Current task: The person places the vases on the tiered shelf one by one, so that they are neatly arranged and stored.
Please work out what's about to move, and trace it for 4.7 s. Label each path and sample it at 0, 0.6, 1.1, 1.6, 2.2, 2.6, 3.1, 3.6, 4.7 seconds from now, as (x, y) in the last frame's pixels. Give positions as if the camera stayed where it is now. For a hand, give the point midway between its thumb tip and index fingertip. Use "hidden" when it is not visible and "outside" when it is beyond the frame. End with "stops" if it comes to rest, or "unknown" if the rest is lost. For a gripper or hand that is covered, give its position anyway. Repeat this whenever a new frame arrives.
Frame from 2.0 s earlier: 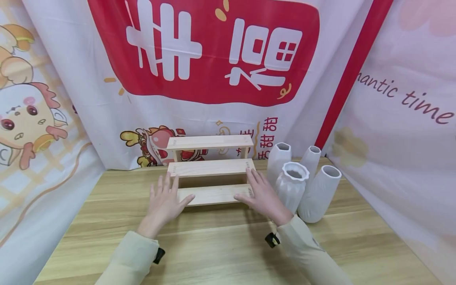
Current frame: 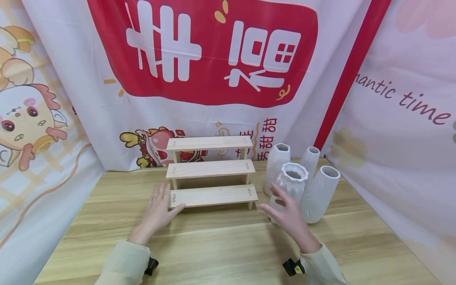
right hand: (262, 193) (283, 192) (292, 192) (299, 188) (294, 182) (295, 176) (294, 172) stops

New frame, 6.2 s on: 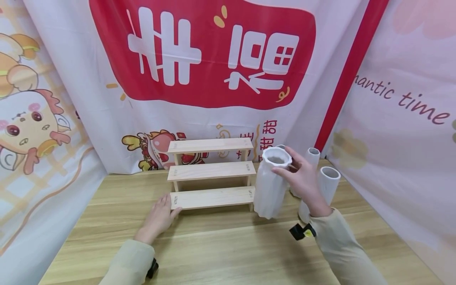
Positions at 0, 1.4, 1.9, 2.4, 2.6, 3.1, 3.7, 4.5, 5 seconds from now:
white ribbed vase with scalloped rim: (271, 184) (228, 180) (216, 179) (203, 178) (199, 177) (195, 176) (193, 176) (189, 178) (189, 177)
right hand: (275, 155) (226, 151) (213, 151) (198, 152) (195, 151) (192, 150) (190, 151) (185, 151) (185, 151)

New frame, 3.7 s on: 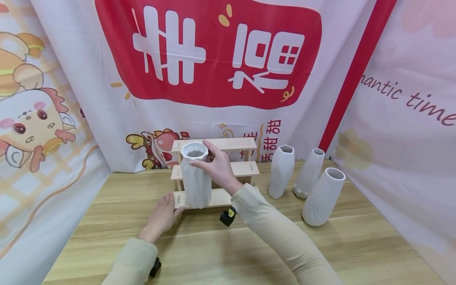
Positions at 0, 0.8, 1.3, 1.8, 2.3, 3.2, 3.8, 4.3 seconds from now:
right hand: (194, 150) (189, 151) (189, 150) (190, 151) (194, 150) (222, 142) (241, 143) (256, 146)

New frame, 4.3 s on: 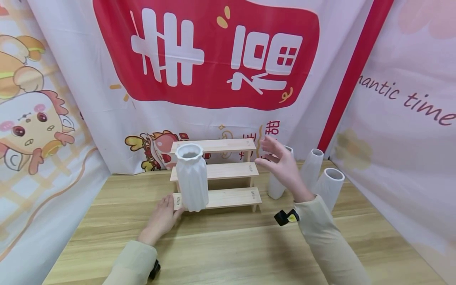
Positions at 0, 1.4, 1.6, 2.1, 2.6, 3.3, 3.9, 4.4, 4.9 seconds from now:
right hand: (255, 147) (295, 153) (302, 154) (321, 156) (330, 161) (330, 171) (328, 175) stops

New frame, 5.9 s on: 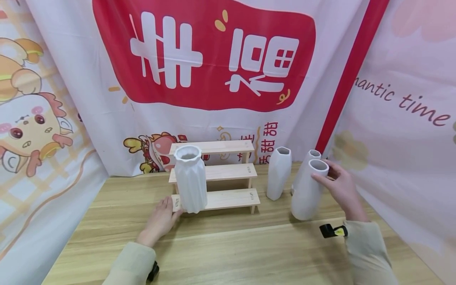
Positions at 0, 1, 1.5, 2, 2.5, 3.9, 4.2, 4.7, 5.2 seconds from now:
white tapered vase with round mouth: (309, 190) (285, 180) (270, 175) (256, 174) (248, 174) (234, 177) stops
right hand: (312, 166) (284, 155) (268, 151) (253, 150) (245, 151) (229, 153) stops

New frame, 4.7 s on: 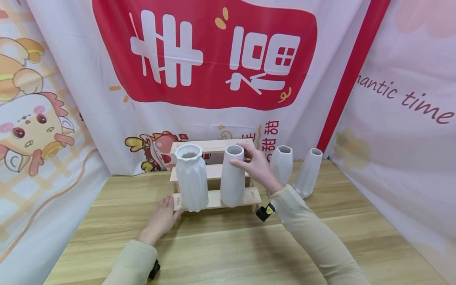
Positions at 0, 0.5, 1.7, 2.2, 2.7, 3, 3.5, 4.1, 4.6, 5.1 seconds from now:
right hand: (229, 152) (230, 153) (238, 149) (247, 148) (257, 147) (266, 144) (279, 143) (285, 145) (286, 148) (283, 151)

